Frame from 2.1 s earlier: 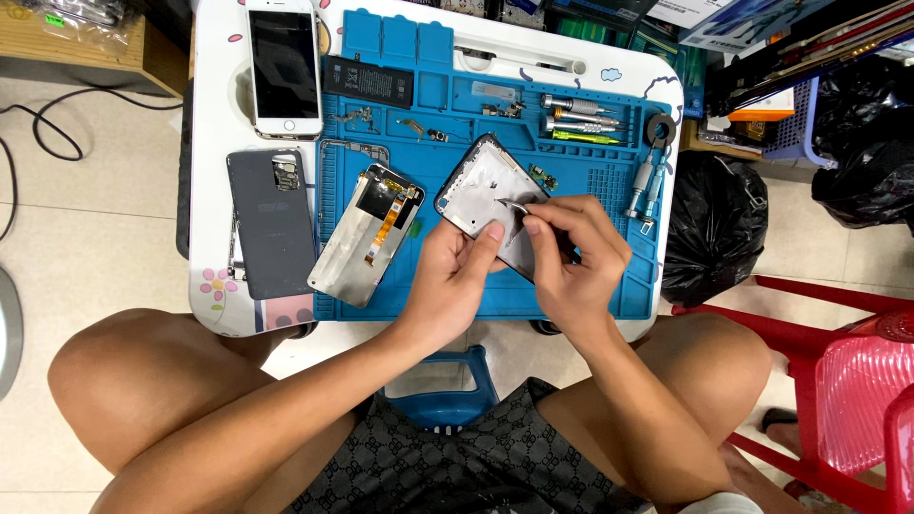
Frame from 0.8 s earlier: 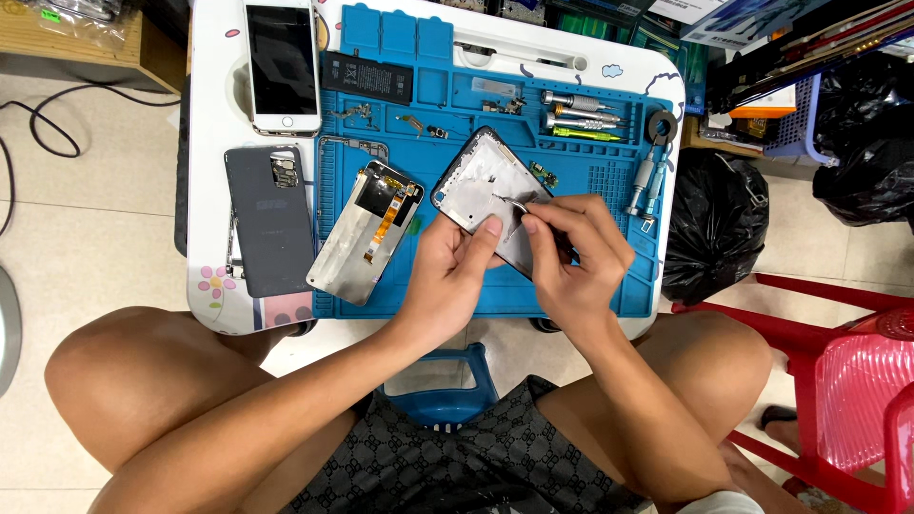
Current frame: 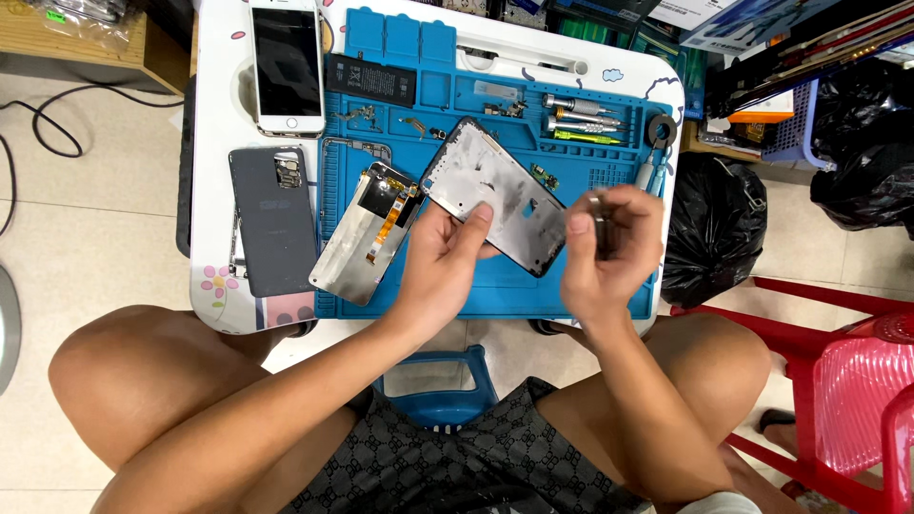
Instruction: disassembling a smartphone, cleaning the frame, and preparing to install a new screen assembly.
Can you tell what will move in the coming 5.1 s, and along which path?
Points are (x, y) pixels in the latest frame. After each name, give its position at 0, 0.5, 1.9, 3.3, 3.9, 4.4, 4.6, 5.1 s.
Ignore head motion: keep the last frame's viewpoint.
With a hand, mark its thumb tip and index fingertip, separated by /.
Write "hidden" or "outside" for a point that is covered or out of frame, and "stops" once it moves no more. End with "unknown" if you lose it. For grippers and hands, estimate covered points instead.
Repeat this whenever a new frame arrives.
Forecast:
silver phone mid-frame: (496, 196) (520, 198) (508, 256) (484, 241) stops
curved metal tweezers: (598, 223) (625, 202) (583, 218) (578, 200) (568, 219) (529, 244) stops
left hand: (483, 208)/(490, 194) (522, 234)/(508, 203) (365, 252)/(392, 203) (453, 272)/(476, 218) (463, 276)/(465, 235) stops
right hand: (578, 206)/(592, 194) (576, 196)/(575, 194) (546, 216)/(552, 233) (575, 202)/(576, 182) (565, 213)/(553, 217) (501, 239)/(504, 236) (499, 242)/(500, 239) (496, 238)/(497, 236)

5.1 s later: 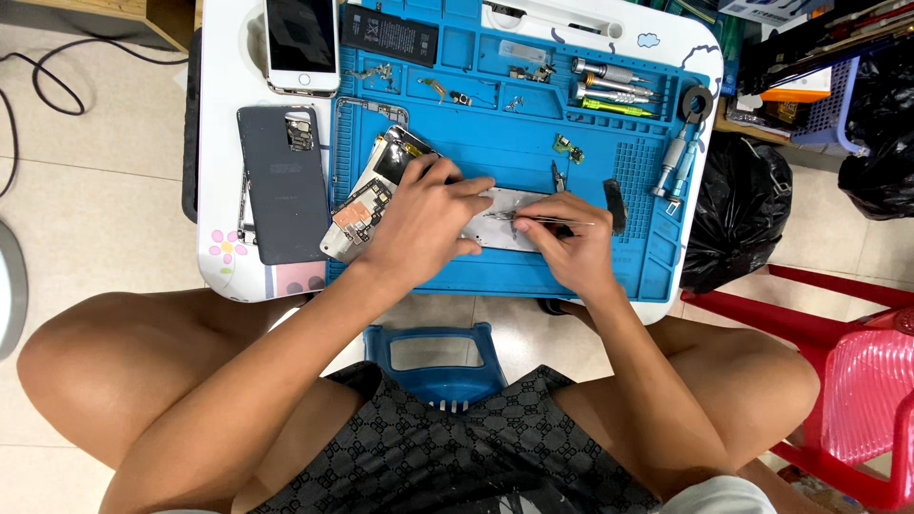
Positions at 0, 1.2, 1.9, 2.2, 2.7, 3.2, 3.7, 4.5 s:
curved metal tweezers: (547, 220) (546, 215) (546, 215) (548, 215) (550, 215) (551, 213) (555, 211) (563, 208)
right hand: (516, 213)/(517, 211) (518, 207)/(517, 212) (522, 205)/(518, 209) (524, 202)/(518, 208) (523, 203)/(519, 210) (526, 201)/(522, 210) (532, 199)/(527, 207) (538, 197)/(532, 203)

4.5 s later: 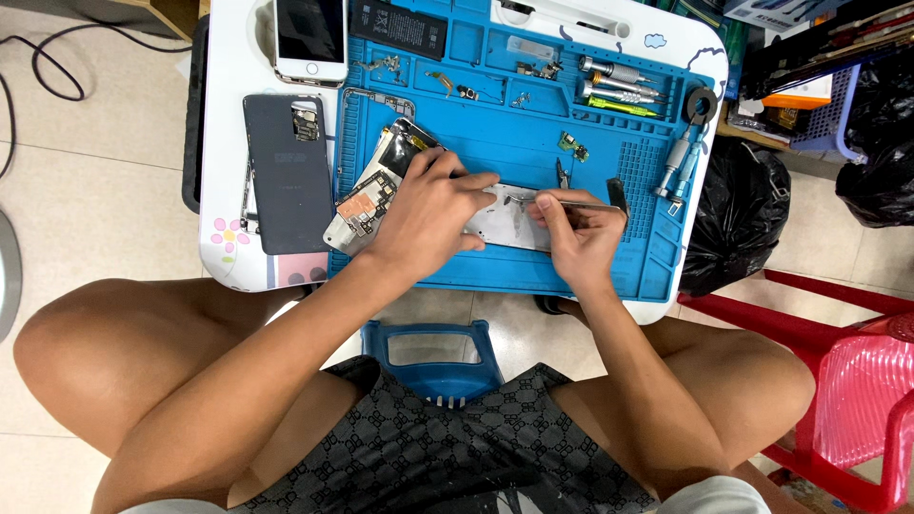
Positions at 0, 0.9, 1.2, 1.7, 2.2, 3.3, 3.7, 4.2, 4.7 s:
curved metal tweezers: (567, 204) (594, 203) (579, 205) (578, 200) (567, 208) (605, 193) (609, 190) (618, 194) (621, 194)
left hand: (480, 249)/(489, 202) (507, 247)/(505, 189) (515, 214)/(517, 205) (516, 203)/(516, 206) (505, 169)/(514, 164) (388, 53)/(383, 55) (407, 66)/(382, 49) (399, 55)/(376, 45) (395, 67)/(380, 48)
right hand: (542, 193)/(536, 199) (567, 195)/(561, 199) (560, 197)/(550, 203) (550, 192)/(543, 195) (538, 194)/(545, 183) (572, 174)/(581, 163) (578, 173)/(587, 160) (589, 176)/(594, 163) (589, 174)/(595, 163)

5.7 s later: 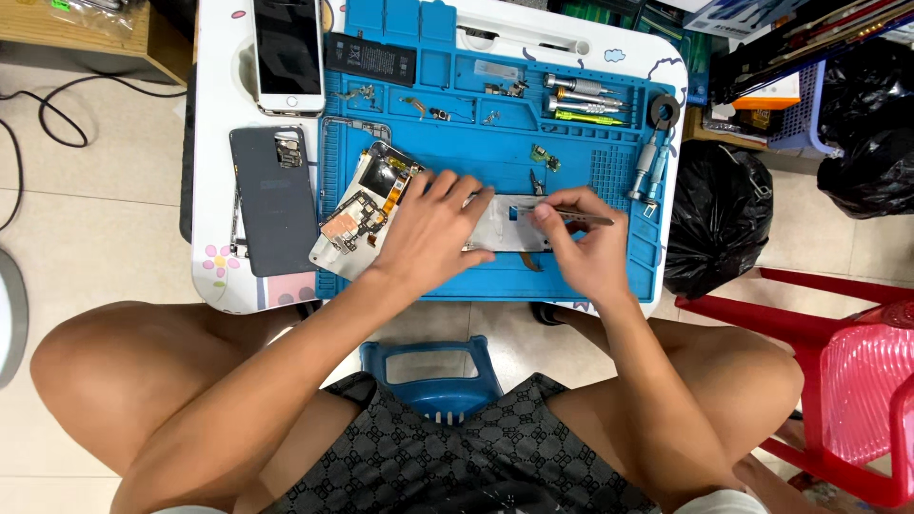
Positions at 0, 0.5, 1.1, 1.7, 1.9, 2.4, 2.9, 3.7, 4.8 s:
curved metal tweezers: (567, 216) (554, 247) (550, 260) (546, 262) (546, 263) (550, 259) stops
right hand: (540, 203)/(541, 202) (529, 237)/(524, 234) (525, 246)/(515, 242) (522, 248)/(513, 246) (520, 248)/(511, 246) (523, 246)/(517, 244) (521, 249)/(511, 247) (520, 247)/(513, 243) (524, 244)/(517, 241)

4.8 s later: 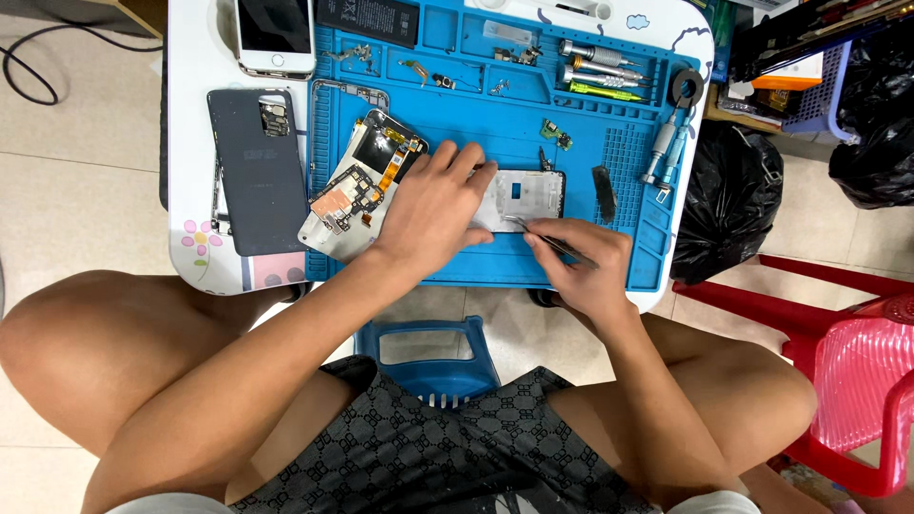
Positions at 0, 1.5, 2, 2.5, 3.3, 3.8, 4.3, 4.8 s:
curved metal tweezers: (553, 241) (553, 234) (558, 229) (558, 229) (564, 225) (558, 229) (636, 202) (593, 188)
left hand: (481, 237)/(491, 169) (482, 236)/(492, 168) (482, 236)/(493, 167) (482, 236)/(493, 168) (481, 237)/(491, 169) (481, 237)/(491, 169) (504, 247)/(510, 162) (527, 201)/(519, 202)
right hand: (531, 229)/(524, 225) (525, 223)/(523, 220) (528, 219)/(529, 217) (526, 218)/(526, 218) (529, 216)/(531, 214) (523, 214)/(523, 216) (597, 188)/(594, 192) (563, 186)/(554, 194)

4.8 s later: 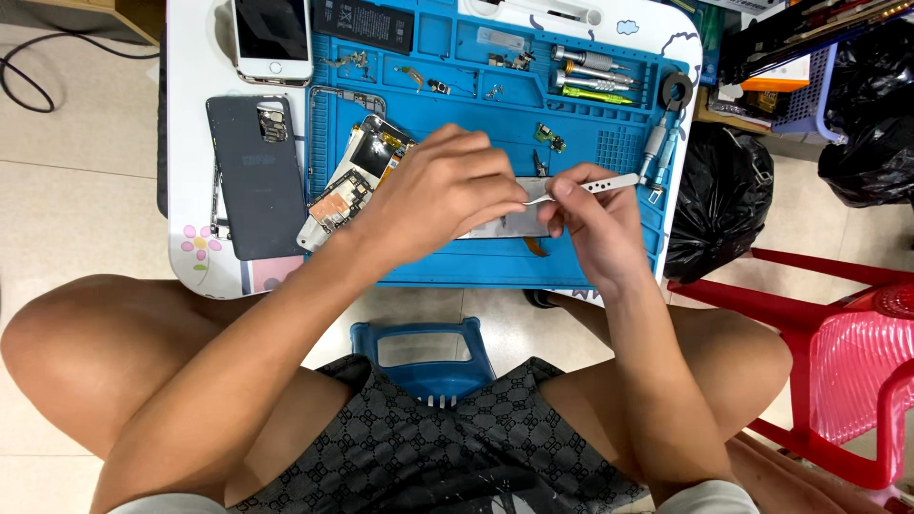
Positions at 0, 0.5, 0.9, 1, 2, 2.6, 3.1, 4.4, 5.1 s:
silver phone mid-frame: (500, 217) (500, 217) (500, 217) (500, 217) (564, 149) (521, 152) (516, 153) (515, 141) (460, 100)
curved metal tweezers: (586, 188) (607, 179) (595, 172) hidden hidden (591, 168) (582, 169) (595, 161) hidden
left hand: (521, 202)/(513, 203) (495, 160)/(491, 163) (388, 55)/(380, 58) (362, 39)/(368, 48) (497, 154)/(500, 132) (487, 175)/(490, 156) (488, 179)/(484, 139) (482, 177)/(484, 139) (448, 125)/(431, 99)
right hand: (556, 186)/(548, 195) (656, 129)/(605, 173) (576, 158)/(552, 168) (557, 166)/(538, 163) (602, 155)/(542, 140) (542, 154)/(534, 165) (552, 146)/(540, 181) (548, 143)/(541, 150) (542, 163)/(530, 146)

